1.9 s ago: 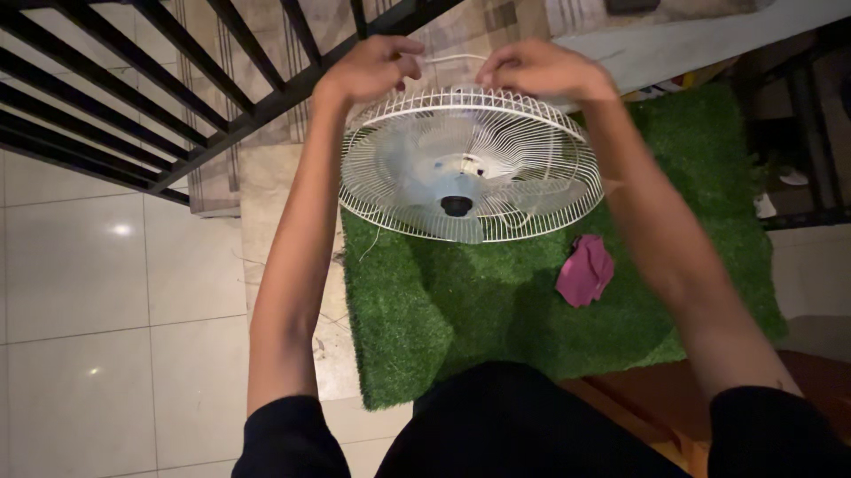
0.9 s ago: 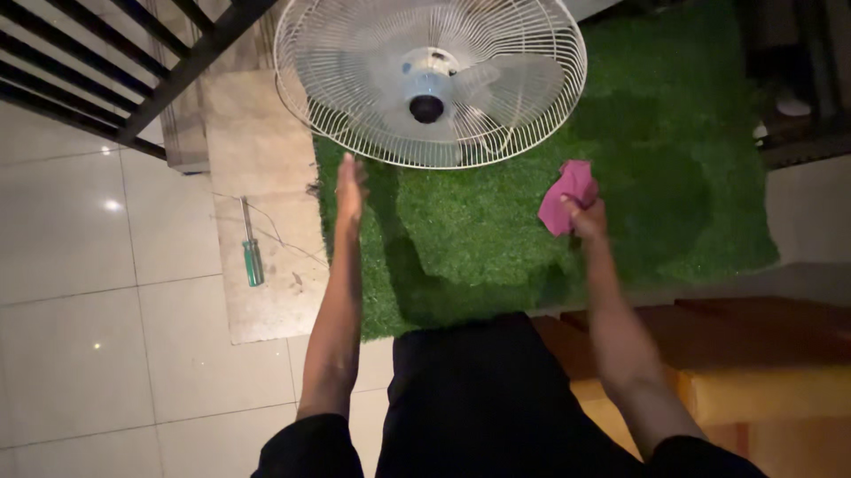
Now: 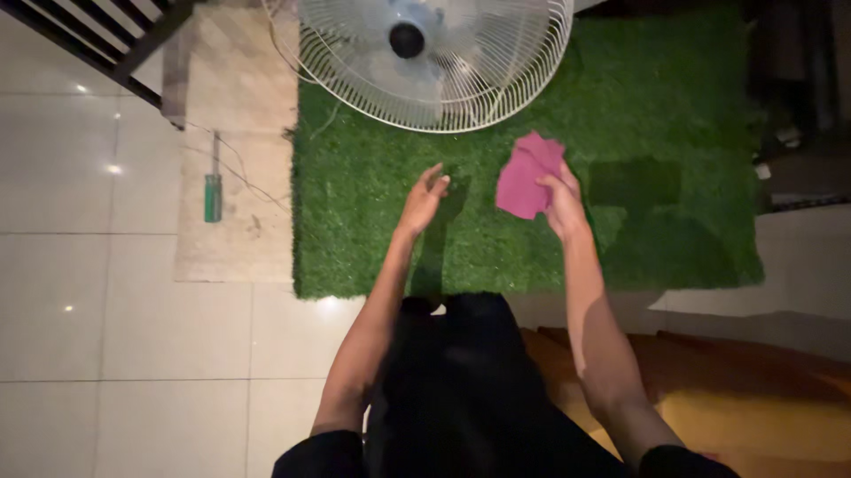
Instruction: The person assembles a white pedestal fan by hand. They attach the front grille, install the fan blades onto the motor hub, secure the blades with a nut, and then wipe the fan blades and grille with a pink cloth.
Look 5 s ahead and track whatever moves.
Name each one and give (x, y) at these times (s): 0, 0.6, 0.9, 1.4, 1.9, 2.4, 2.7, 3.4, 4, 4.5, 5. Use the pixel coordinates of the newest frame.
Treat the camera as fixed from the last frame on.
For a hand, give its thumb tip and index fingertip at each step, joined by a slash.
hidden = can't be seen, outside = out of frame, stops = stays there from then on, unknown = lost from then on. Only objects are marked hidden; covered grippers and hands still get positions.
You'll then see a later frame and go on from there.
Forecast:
pink cloth: (528, 175) (470, 212) (463, 221) (433, 203) (412, 184) (458, 92) outside outside outside outside outside
left hand: (445, 176)/(440, 162) (470, 185)/(466, 175) (462, 220)/(452, 184) (421, 201)/(421, 183) (388, 167)/(397, 175) (401, 73)/(401, 45) (406, 6)/outside outside outside outside outside
right hand: (538, 180)/(546, 152) (478, 206)/(472, 198) (473, 195)/(468, 177) (445, 211)/(445, 173) (456, 147)/(425, 151) (470, 96)/(475, 78) outside outside outside outside outside

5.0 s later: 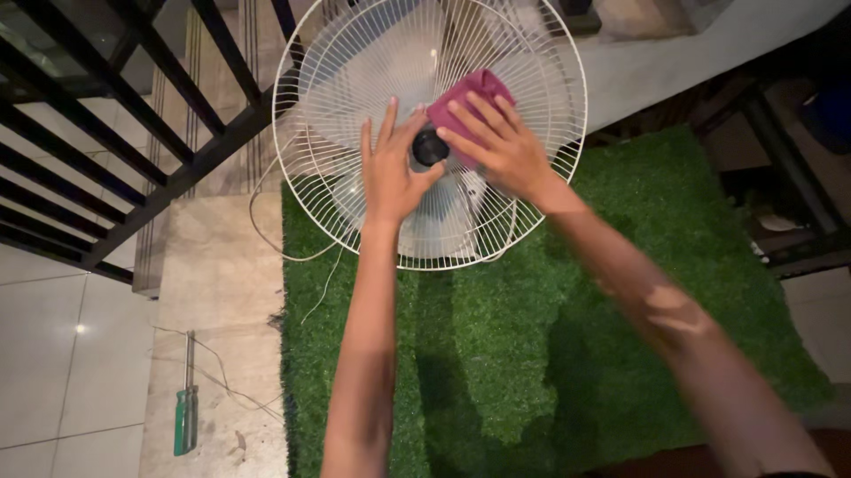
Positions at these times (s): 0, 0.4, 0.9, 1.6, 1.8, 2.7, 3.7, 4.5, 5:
pink cloth: (469, 116) (537, 54) (495, 187) (480, 100) (484, 122) (442, 84) (549, 98) (553, 124) (495, 95)
left hand: (447, 166)/(428, 115) (446, 164)/(426, 117) (449, 164)/(431, 116) (444, 163)/(426, 113) (443, 162)/(425, 113) (438, 162)/(414, 113) (447, 160)/(445, 111) stops
right hand: (470, 151)/(441, 130) (543, 92)/(509, 66) (503, 224)/(478, 184) (480, 139)/(455, 103) (483, 165)/(460, 127) (459, 124)/(413, 102) (544, 143)/(536, 89) (573, 144)/(564, 105) (495, 138)/(468, 103)

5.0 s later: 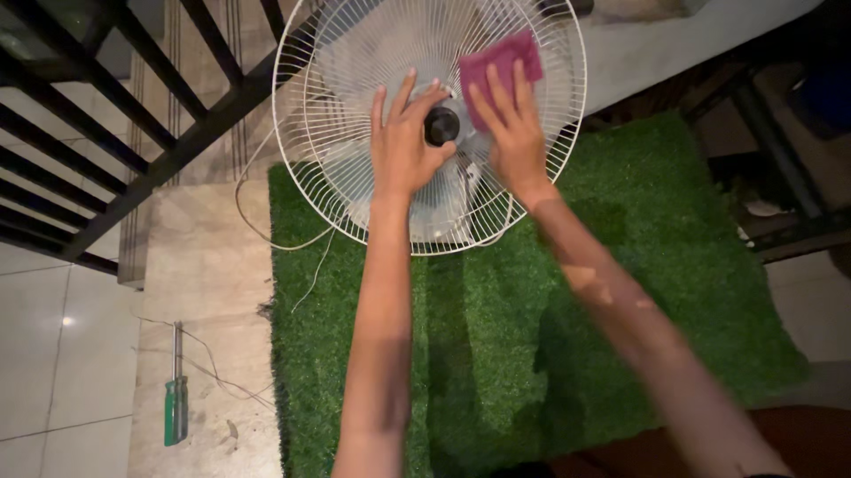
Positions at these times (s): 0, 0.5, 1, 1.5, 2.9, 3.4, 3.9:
pink cloth: (500, 77) (495, 94) (484, 80) (507, 63) (540, 122) (496, 168) (493, 108)
right hand: (499, 122)/(472, 85) (477, 128)/(468, 91) (470, 100)/(446, 79) (484, 78)/(475, 55) (516, 135)/(535, 97) (515, 181)/(512, 148) (480, 144)/(461, 110)

